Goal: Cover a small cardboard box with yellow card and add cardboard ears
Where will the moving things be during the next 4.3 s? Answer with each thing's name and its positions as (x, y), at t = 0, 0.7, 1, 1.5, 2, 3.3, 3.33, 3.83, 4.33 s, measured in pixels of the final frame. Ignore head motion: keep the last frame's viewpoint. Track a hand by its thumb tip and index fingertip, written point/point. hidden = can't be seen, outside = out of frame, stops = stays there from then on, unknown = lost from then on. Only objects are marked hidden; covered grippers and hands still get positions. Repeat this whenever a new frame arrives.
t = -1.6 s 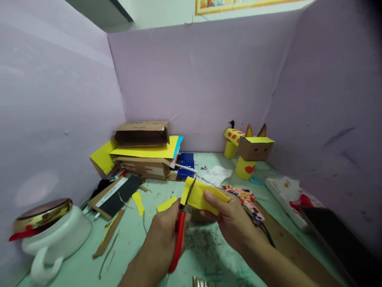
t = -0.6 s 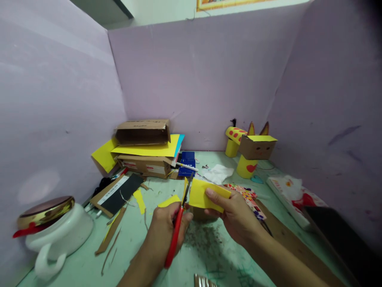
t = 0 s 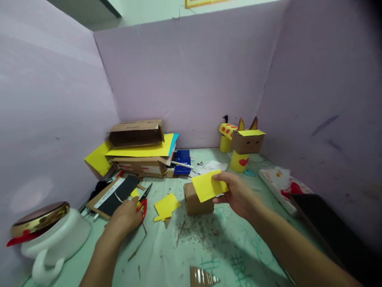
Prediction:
small yellow card rectangle: (208, 186) (201, 185) (200, 186) (200, 189) (199, 190) (201, 191) (200, 191) (200, 191) (194, 191)
left hand: (139, 208)/(138, 203) (193, 178)/(185, 180) (193, 179)/(185, 185) (190, 183)/(184, 191) (188, 184)/(183, 188) (186, 189)/(189, 186) (186, 188)/(189, 185) (188, 192)/(191, 182) (194, 204)/(184, 177)
right hand: (212, 177)/(208, 175) (207, 178)/(205, 181) (207, 176)/(211, 183) (206, 178)/(212, 185) (205, 181)/(212, 185) (205, 183)/(207, 183) (205, 183)/(207, 183) (206, 182)/(204, 182) (197, 205)/(190, 190)

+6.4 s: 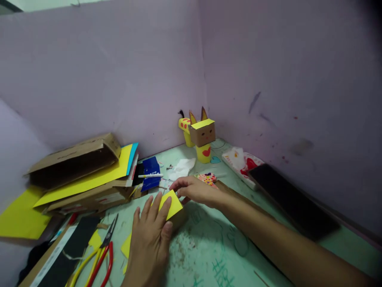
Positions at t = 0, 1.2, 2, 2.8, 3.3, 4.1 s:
small yellow card rectangle: (170, 205) (165, 208) stops
small cardboard box: (175, 218) (172, 224) (170, 224) stops
left hand: (166, 220)/(170, 199) (157, 220)/(158, 202) (153, 217)/(158, 202) (150, 218)/(156, 203) (151, 217)/(155, 202) (151, 211)/(151, 201)
right hand: (180, 195)/(171, 192) (171, 193)/(169, 202) (169, 192)/(163, 195) (169, 193)/(164, 197) stops

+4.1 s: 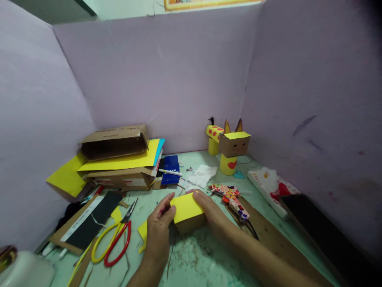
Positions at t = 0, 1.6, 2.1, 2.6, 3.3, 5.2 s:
small yellow card rectangle: (186, 207) (205, 187) (188, 208) (188, 213) (187, 212) (187, 205)
small cardboard box: (190, 222) (191, 224) (188, 231) (188, 231) (188, 231) (190, 225)
left hand: (176, 203)/(173, 194) (184, 208)/(184, 209) (175, 201)/(171, 215) (177, 207)/(170, 216) (176, 206)/(171, 204) (174, 204)/(175, 195)
right hand: (194, 192)/(186, 195) (208, 180)/(205, 180) (192, 194)/(197, 201) (193, 201)/(202, 205) (192, 201)/(200, 203) (194, 193)/(186, 199)

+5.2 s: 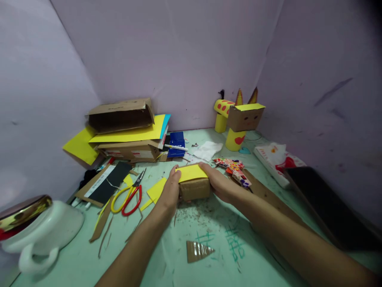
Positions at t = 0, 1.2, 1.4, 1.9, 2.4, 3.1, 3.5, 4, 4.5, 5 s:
small yellow card rectangle: (192, 173) (188, 173) (178, 166) (169, 161) (179, 166) (190, 171) (192, 173) (197, 167) (206, 162) (207, 162)
small cardboard box: (194, 187) (191, 187) (184, 179) (176, 173) (183, 179) (193, 185) (193, 186) (193, 180) (195, 174) (196, 173)
left hand: (179, 171)/(180, 165) (178, 170)/(178, 163) (175, 170)/(182, 167) (168, 165)/(177, 161) (173, 168)/(179, 165) (180, 168)/(180, 163) (180, 169)/(179, 163) (174, 162)/(179, 160) (160, 169)/(158, 175) (169, 163)/(167, 165)

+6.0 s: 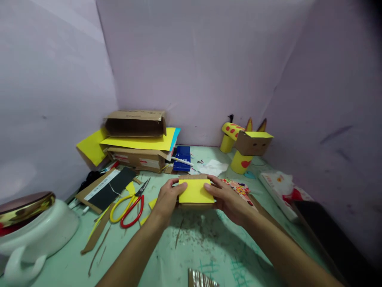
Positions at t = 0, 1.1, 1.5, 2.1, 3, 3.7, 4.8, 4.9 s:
small yellow card rectangle: (196, 191) (198, 193) (198, 194) (199, 191) (238, 206) (224, 177) (218, 187) (219, 185)
small cardboard box: (196, 198) (202, 200) (202, 201) (205, 204) (216, 208) (216, 208) (215, 210) (210, 205)
left hand: (189, 183)/(185, 180) (192, 187)/(185, 183) (192, 188)/(185, 183) (189, 181)/(188, 194) (199, 188)/(199, 181) (187, 179)/(185, 192) (216, 213)/(199, 186) (204, 204)/(197, 182)
right hand: (202, 185)/(200, 175) (205, 189)/(201, 178) (205, 189)/(200, 179) (203, 188)/(201, 184) (233, 187)/(232, 190) (229, 171)/(226, 172) (225, 180)/(221, 180) (225, 179)/(221, 178)

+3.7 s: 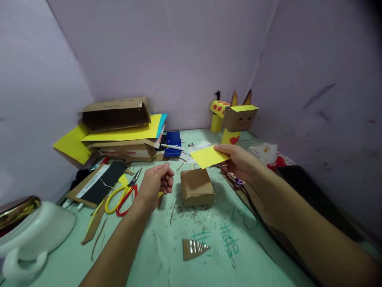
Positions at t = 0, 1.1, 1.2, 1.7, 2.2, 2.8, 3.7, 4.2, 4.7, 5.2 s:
small yellow card rectangle: (209, 156) (206, 167) (206, 165) (208, 163) (199, 174) (194, 174) (192, 171) (195, 172) (192, 174) (197, 175)
small cardboard box: (197, 188) (200, 187) (195, 184) (184, 179) (186, 182) (199, 190) (198, 186) stops
left hand: (172, 163)/(172, 175) (203, 190)/(187, 168) (191, 183)/(185, 165) (171, 174)/(179, 166) (179, 171)/(186, 167) (187, 172)/(177, 168) (194, 186)/(190, 165) (194, 185)/(191, 166) (186, 174)/(190, 169) (185, 176)/(187, 179)
right hand: (214, 149)/(211, 151) (212, 159)/(208, 159) (212, 158)/(208, 158) (213, 157)/(206, 157) (204, 161)/(203, 163) (203, 163)/(204, 167) (199, 164)/(196, 154) (198, 185)/(191, 167) (199, 173)/(192, 169) (198, 187)/(193, 171)

